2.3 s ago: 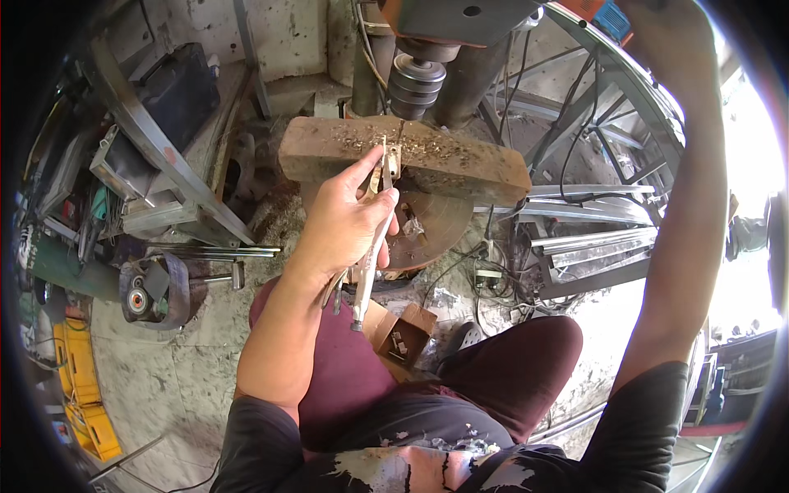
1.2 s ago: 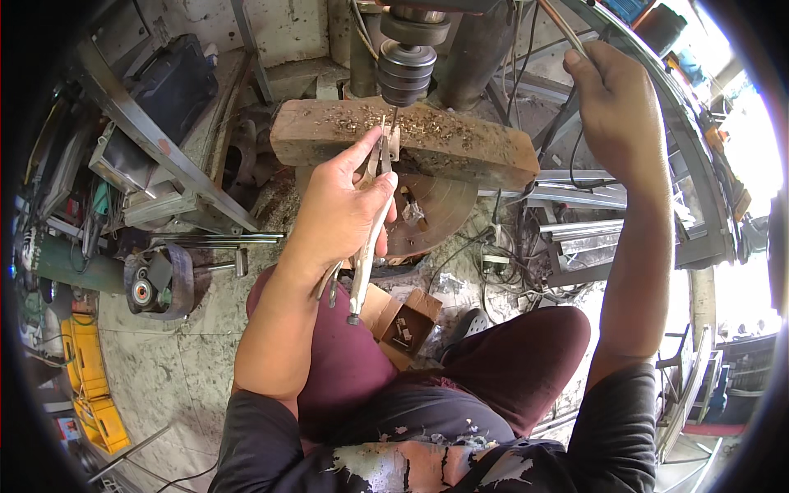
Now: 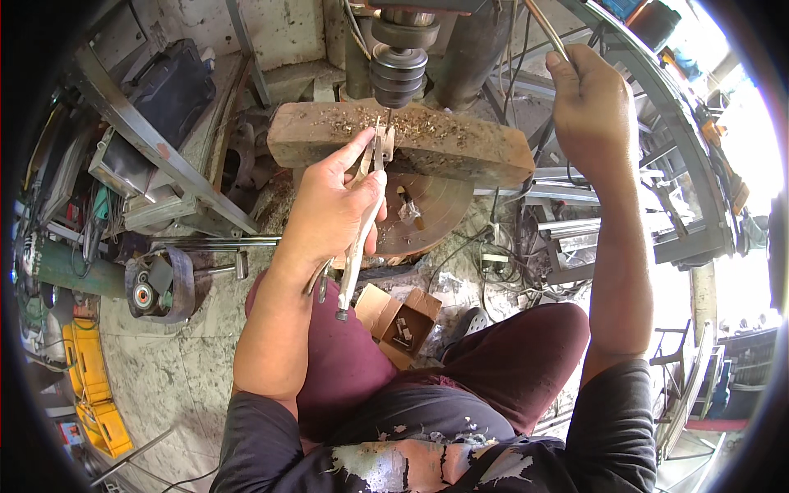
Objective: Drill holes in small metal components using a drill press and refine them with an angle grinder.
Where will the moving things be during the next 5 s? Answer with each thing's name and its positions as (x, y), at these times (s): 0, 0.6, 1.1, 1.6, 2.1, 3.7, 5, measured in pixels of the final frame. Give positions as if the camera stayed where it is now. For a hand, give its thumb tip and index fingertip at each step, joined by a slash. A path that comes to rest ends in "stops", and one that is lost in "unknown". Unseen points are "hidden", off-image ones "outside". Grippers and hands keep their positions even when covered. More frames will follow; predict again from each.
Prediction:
silver locking pliers: (362, 222) (353, 223) (366, 206) (361, 201) (360, 199) (359, 199) (352, 221)
small metal bracket with holes: (388, 142) (386, 137) (385, 129) (384, 121) (385, 120) (385, 121) (350, 133)
drill press feed handle: (549, 31) outside hidden hidden hidden hidden outside
left hand: (382, 179)/(372, 136) (381, 174)/(375, 135) (389, 158)/(375, 124) (389, 145)/(369, 115) (389, 143)/(369, 113) (386, 144)/(366, 114) (353, 172)/(346, 169)
right hand: (552, 54)/(564, 74) (586, 5)/(613, 27) outside (589, 34)/(604, 77) (555, 53)/(570, 84) (563, 53)/(570, 80) (510, 70)/(528, 75)

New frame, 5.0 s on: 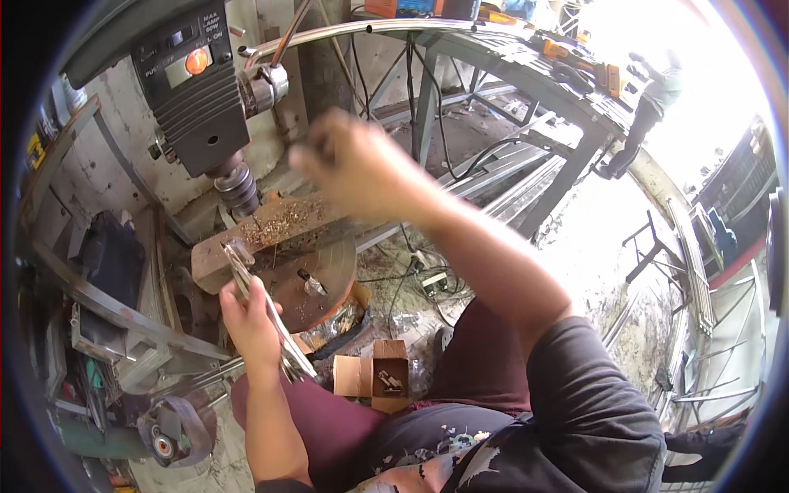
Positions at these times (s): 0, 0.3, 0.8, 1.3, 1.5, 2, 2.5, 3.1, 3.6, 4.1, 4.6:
silver locking pliers: (271, 314) (340, 348) (379, 318) (388, 322) (380, 315) (360, 315) (366, 318) (336, 306) (291, 288) stops
small metal bracket with holes: (239, 253) (316, 288) (365, 251) (377, 258) (358, 243) (328, 258) (337, 259) (363, 239) (333, 252) stops
left hand: (253, 280)/(250, 279) (343, 335)/(322, 315) (394, 341)/(356, 315) (396, 342)/(359, 321) (386, 334)/(347, 314) (390, 341)/(343, 311) (391, 343)/(360, 329) (328, 334)/(318, 327) (264, 318)/(240, 287) (216, 266)/(203, 267) (215, 249)/(203, 253)
right hand: (296, 156)/(323, 142) (311, 302)/(315, 302) (361, 264)/(356, 268) (434, 248)/(434, 231) (430, 238)/(421, 233) (361, 294)/(353, 315) (364, 288)/(367, 307) (360, 313)/(360, 313) (230, 120)/(293, 113) (308, 151)/(330, 161) (258, 183)/(264, 174)

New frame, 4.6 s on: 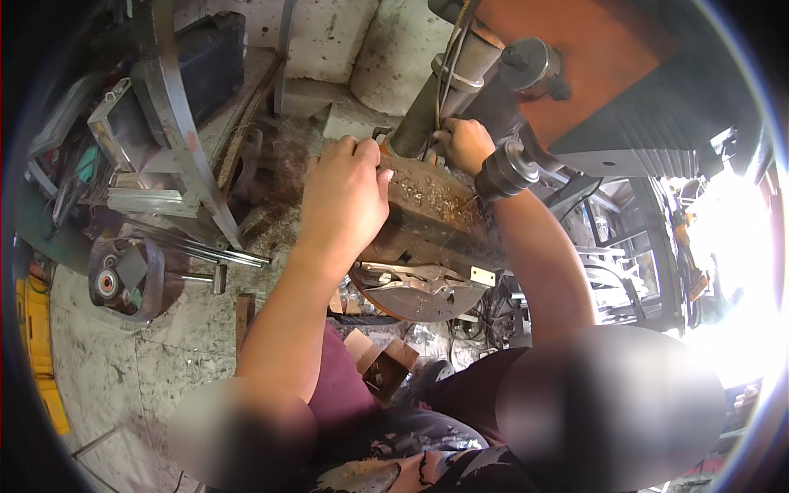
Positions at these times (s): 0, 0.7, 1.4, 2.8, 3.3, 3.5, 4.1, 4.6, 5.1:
wooden backing block: (432, 210) (445, 215) (439, 197) (480, 203) stops
chuck key on yellow rope: (440, 138) (580, 244) (533, 328) (528, 208) (528, 266) (519, 217) (505, 196) (528, 174) (513, 172)
left hand: (381, 171)/(368, 164) (389, 181)/(380, 158) (391, 194)/(387, 142) (499, 146)/(491, 135) (497, 146)/(490, 139) (497, 143)/(489, 137) (518, 162)/(507, 137) (534, 163)/(533, 166) (523, 157)/(527, 147)
right hand: (435, 136)/(442, 132) (581, 251)/(580, 239) (536, 338)/(535, 334) (535, 203)/(523, 204) (542, 252)/(532, 255) (523, 199)/(506, 205) (511, 173)/(496, 179) (544, 146)/(509, 145) (529, 149)/(515, 139)

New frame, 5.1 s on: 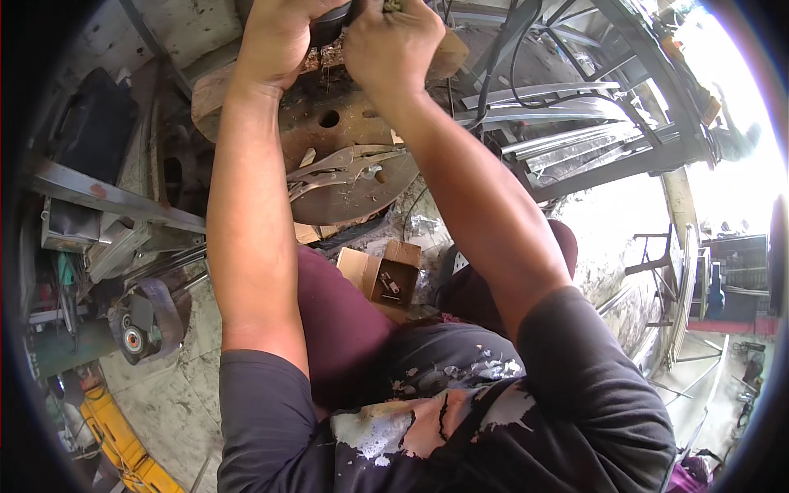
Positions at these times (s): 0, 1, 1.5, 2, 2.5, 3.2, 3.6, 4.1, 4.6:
chuck key on yellow rope: (376, 7) (357, 59) (365, 44) (376, 45) (408, 68) (402, 80) stops
drill chuck: (330, 18) (318, 2) stops
small drill bit: (320, 59) (317, 73) (321, 75) (328, 69) (351, 74) (443, 154) (464, 157) (476, 153) (479, 150)
left hand: outside (329, 56)/(320, 44) (335, 57)/(329, 45) (333, 57)/(323, 47) (350, 94)/(337, 96) (425, 166)/(426, 144) (448, 165)/(446, 146) (466, 164)/(461, 143) (472, 172)/(467, 150)
right hand: outside (357, 34)/(356, 49) (368, 24)/(366, 33) (367, 54)/(361, 41) (398, 87)/(404, 67) (451, 173)/(451, 137) (467, 170)/(474, 142) (478, 164)/(482, 141) (483, 161)/(483, 137)

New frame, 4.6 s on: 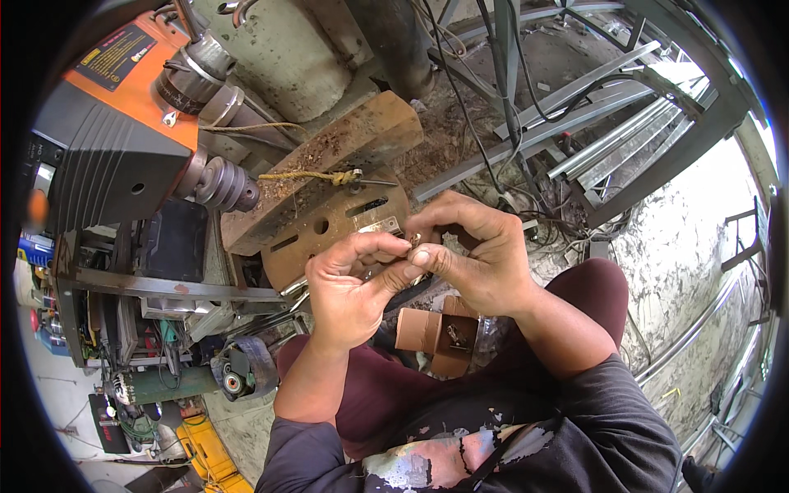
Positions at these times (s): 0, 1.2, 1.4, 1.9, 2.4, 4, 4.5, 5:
small drill bit: (414, 242) (415, 231) (415, 230) (416, 237) (414, 244) hidden (613, 208) (719, 71)
right hand: (415, 254)/(413, 227) (414, 251)/(432, 184) (415, 252)/(432, 185) (414, 257)/(433, 186) (412, 255)/(432, 187) (559, 388)/(563, 373) (702, 448)/(706, 439) (711, 438)/(708, 431)

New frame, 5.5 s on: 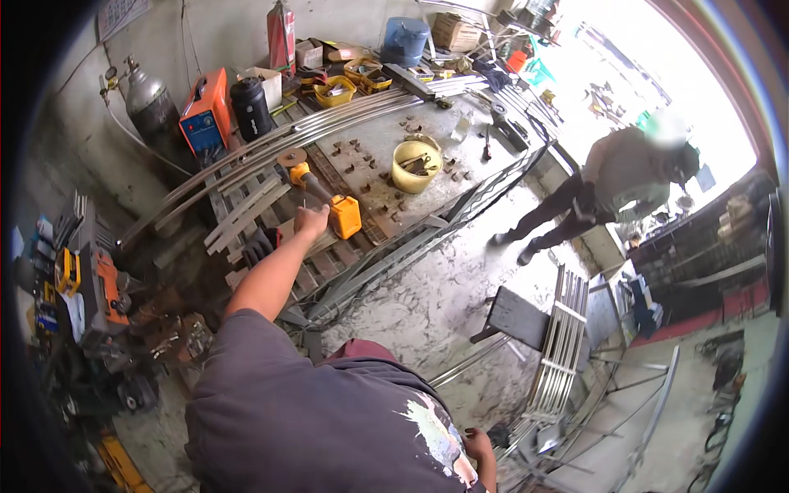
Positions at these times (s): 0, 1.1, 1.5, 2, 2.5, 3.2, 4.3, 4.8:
small drill bit: (304, 203) hidden hidden (352, 143) (361, 137) (361, 134) (377, 133) (378, 133)
yellow cordless angle grinder: (318, 191) (445, 137) (474, 109) (500, 114) (461, 140) (456, 142) (463, 163) (462, 164)
left hand: (332, 207)/(310, 216) (470, 152)/(447, 148) (441, 117)/(443, 135) (358, 148)/(364, 150) (368, 138)/(364, 135) (367, 139)/(361, 127) (375, 138)/(373, 128) (372, 137)/(375, 126)
right hand: (454, 438)/(465, 434) (461, 114)/(431, 132) (490, 99)/(455, 82) (507, 95)/(488, 103) (479, 121)/(448, 134) (469, 118)/(439, 133) (469, 169)/(453, 138) (467, 167)/(452, 138)

